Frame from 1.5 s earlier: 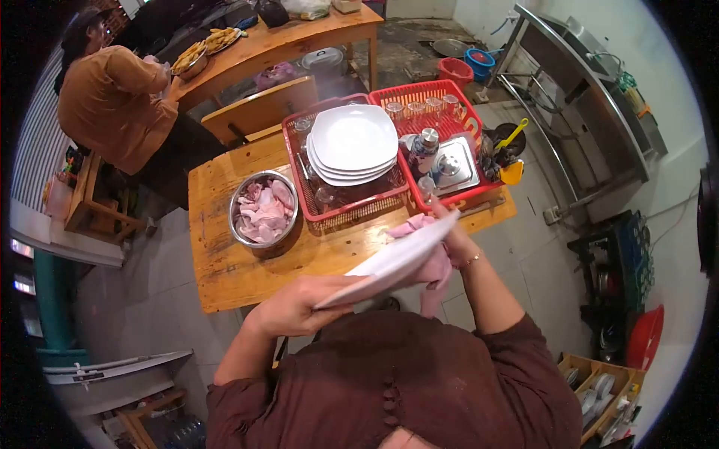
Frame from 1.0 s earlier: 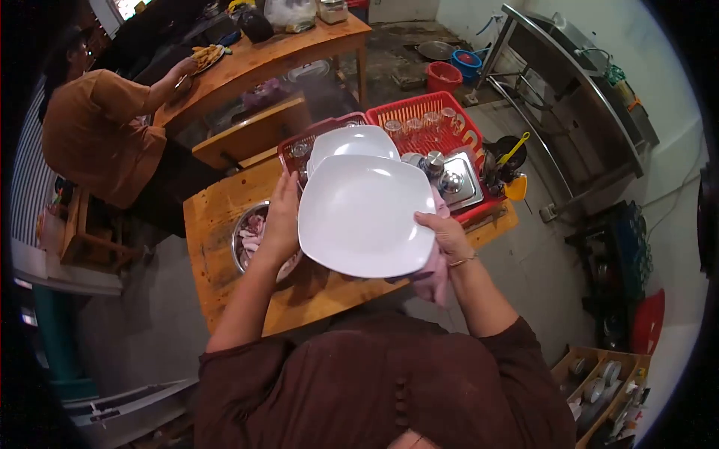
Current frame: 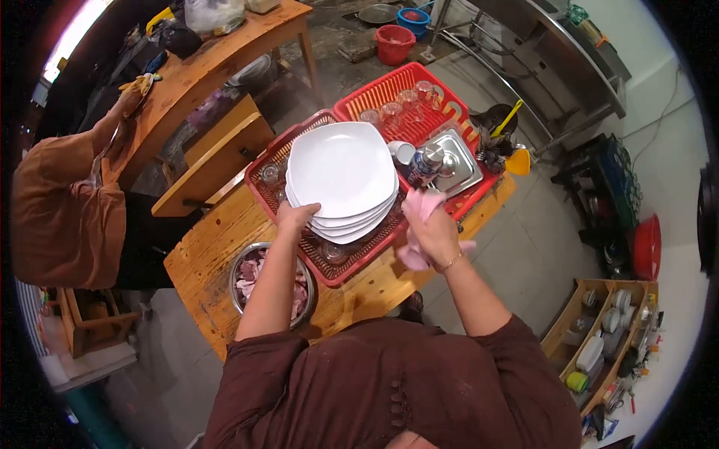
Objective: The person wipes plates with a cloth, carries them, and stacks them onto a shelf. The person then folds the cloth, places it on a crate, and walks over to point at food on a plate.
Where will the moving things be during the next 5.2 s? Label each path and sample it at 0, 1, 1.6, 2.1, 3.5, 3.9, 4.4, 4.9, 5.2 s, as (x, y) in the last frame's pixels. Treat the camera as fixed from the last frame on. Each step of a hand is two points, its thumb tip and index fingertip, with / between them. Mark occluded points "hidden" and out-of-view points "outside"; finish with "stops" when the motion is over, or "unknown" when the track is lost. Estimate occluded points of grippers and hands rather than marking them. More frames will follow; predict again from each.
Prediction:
white square plate: (342, 168) (333, 183) (443, 280) (560, 304) (595, 337) (596, 343) (605, 348) (602, 355) (603, 356)
stack of white plates: (343, 222) (324, 178) (455, 217) (549, 289) (590, 334) (591, 342) (604, 348) (603, 352) (607, 353)
pink cloth: (422, 224) (398, 212) (493, 317) (575, 346) (584, 351) (586, 350) (595, 350) (591, 360) (592, 360)
left hand: (314, 202)/(299, 200) (300, 207)/(293, 182) (390, 260)/(384, 219) (543, 276)/(541, 263) (605, 320)/(602, 313) (606, 328)/(602, 325) (612, 339)/(610, 341) (605, 346)/(605, 349) unknown
right hand: (405, 208)/(413, 214) (381, 216)/(391, 197) (477, 319)/(500, 271) (570, 348)/(573, 332) (589, 349)/(584, 355) (589, 353)/(583, 359) (599, 362)/(596, 364) (598, 371)/(597, 367) (600, 374)/(600, 370)

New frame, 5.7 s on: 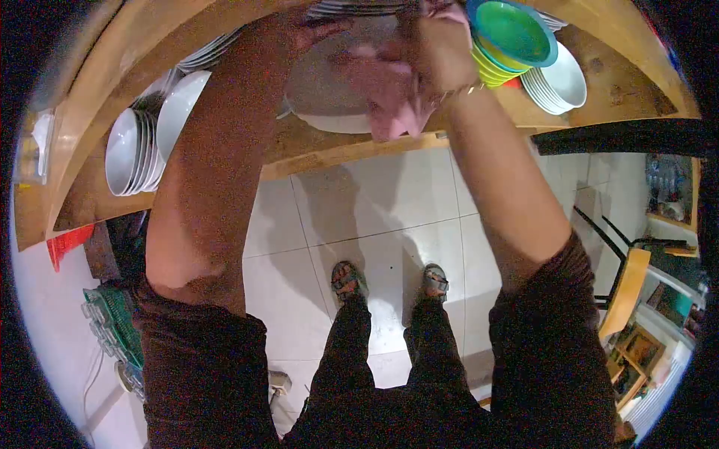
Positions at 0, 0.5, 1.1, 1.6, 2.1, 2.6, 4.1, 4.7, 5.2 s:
pink cloth: (391, 90) (424, 210) (424, 269) (441, 291) (486, 350) (477, 448) outside outside outside
right hand: (403, 1)/outside (405, 222)/(411, 208) (415, 284)/(429, 263) (441, 306)/(452, 275) (529, 409)/(533, 363) outside outside outside outside

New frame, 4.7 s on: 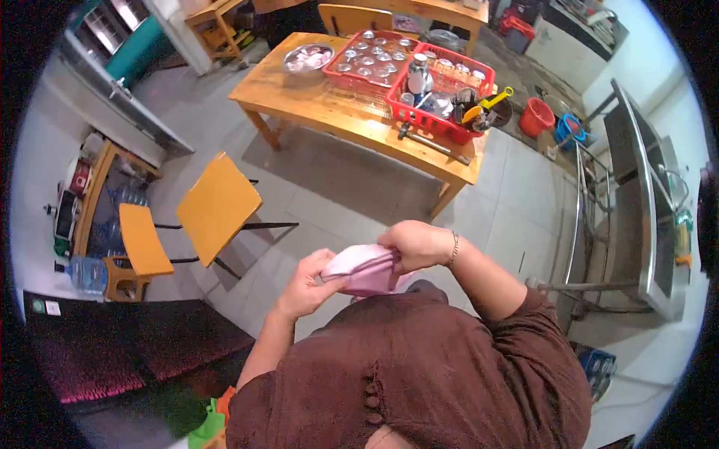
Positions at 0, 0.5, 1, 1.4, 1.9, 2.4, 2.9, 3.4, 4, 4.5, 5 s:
pink cloth: (365, 271) (363, 221) (379, 195) (379, 199) (338, 105) (329, 66) (355, 43) (368, 42) (366, 63) stops
left hand: (347, 279)/(349, 268) (302, 239)/(306, 209) (336, 182)/(345, 185) (340, 204)/(340, 208) (293, 112)/(302, 101) (303, 43)/(299, 50) (345, 25)/(348, 18) (344, 41)/(348, 37) (289, 116)/(290, 110) (132, 220)/(112, 231) (128, 251)/(132, 258)
right hand: (397, 268)/(393, 251) (427, 203)/(414, 204) (421, 162)/(418, 173) (425, 178)/(424, 179) (376, 101)/(376, 97) (370, 42)/(371, 48) (364, 32)/(356, 27) (373, 42)/(371, 41) (359, 100)/(359, 99) (367, 135)/(370, 133) (320, 183)/(328, 180)

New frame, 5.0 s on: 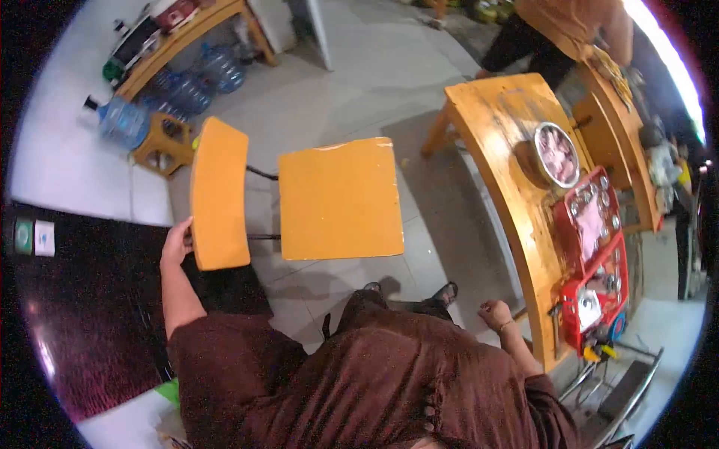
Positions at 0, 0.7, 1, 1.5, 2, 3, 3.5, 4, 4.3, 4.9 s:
pink cloth: (590, 228) (590, 228) (590, 228) (590, 228) (595, 228) (538, 435) outside hidden hidden hidden
yellow wooden chair with black legs: (335, 200) (406, 206) (448, 211) (469, 216) (472, 217) (479, 225) stops
left hand: (193, 214)/(193, 214) (313, 248)/(309, 234) (426, 244)/(418, 231) (491, 263)/(488, 254) (494, 264)/(486, 253) (518, 392)/(538, 378) outside outside outside outside
right hand: (478, 309)/(483, 308) (447, 300)/(451, 298) (462, 303)/(465, 303) (548, 283)/(551, 283) (576, 223)/(578, 228) (531, 392)/(534, 380) outside outside outside outside

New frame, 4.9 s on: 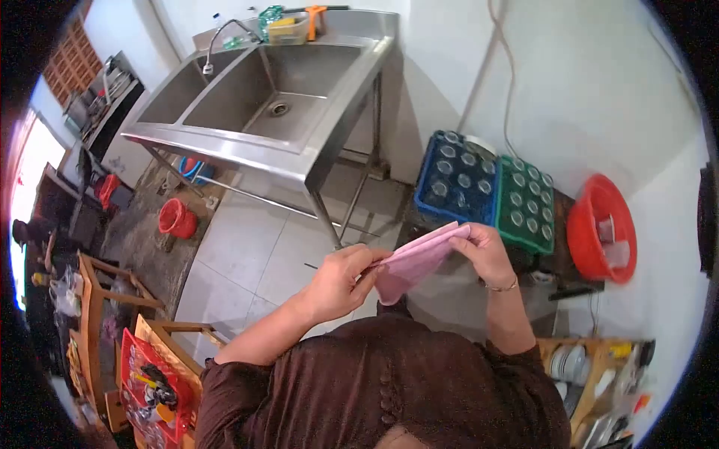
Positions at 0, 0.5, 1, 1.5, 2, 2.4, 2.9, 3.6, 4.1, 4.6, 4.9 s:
pink cloth: (416, 263) (464, 52) (515, 51) (490, 85) (475, 96) (432, 96) (235, 409) hidden hidden hidden hidden
left hand: (379, 267)/(386, 253) (411, 169)/(410, 164) (468, 124)/(469, 120) (446, 162)/(444, 157) (417, 190)/(413, 178) (362, 246)/(360, 248) outside unknown
right hand: (452, 236)/(448, 236) (466, 174)/(464, 176) (508, 144)/(506, 141) (475, 180)/(476, 179) (473, 170)/(488, 163) (460, 165)/(468, 152) (387, 281)/(383, 271) (352, 276)/(353, 267) (291, 293)/(295, 288) (287, 356)/(288, 352) (278, 409)/(278, 404)

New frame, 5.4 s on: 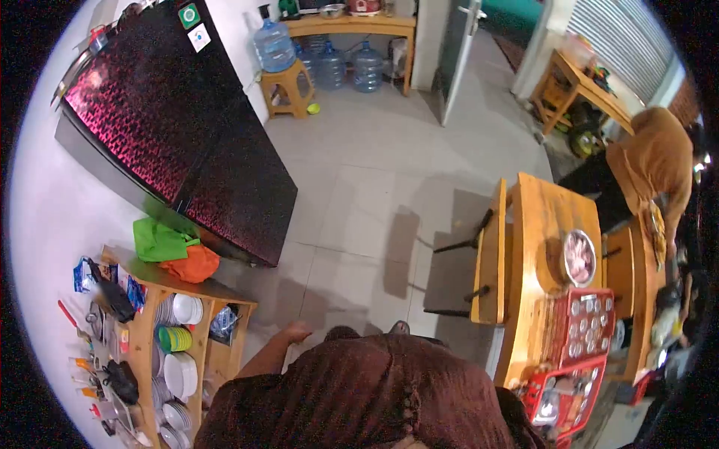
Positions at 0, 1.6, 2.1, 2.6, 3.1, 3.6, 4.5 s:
white-framed glass door: (456, 56) (456, 56) (456, 56) (440, 7) (368, 28) stops
left hand: (310, 331)/(306, 329) (358, 145)/(350, 148) (453, 68)/(444, 60) (453, 64)/(445, 67) (453, 88)/(445, 88) (488, 57)/(484, 56) (490, 68)/(492, 69)
right hand: (453, 338)/(454, 340) (472, 116)/(474, 122) (484, 175)/(486, 183) (545, 155)/(546, 158) (529, 134)/(530, 139) (544, 127)/(545, 130) (555, 109)/(555, 112)

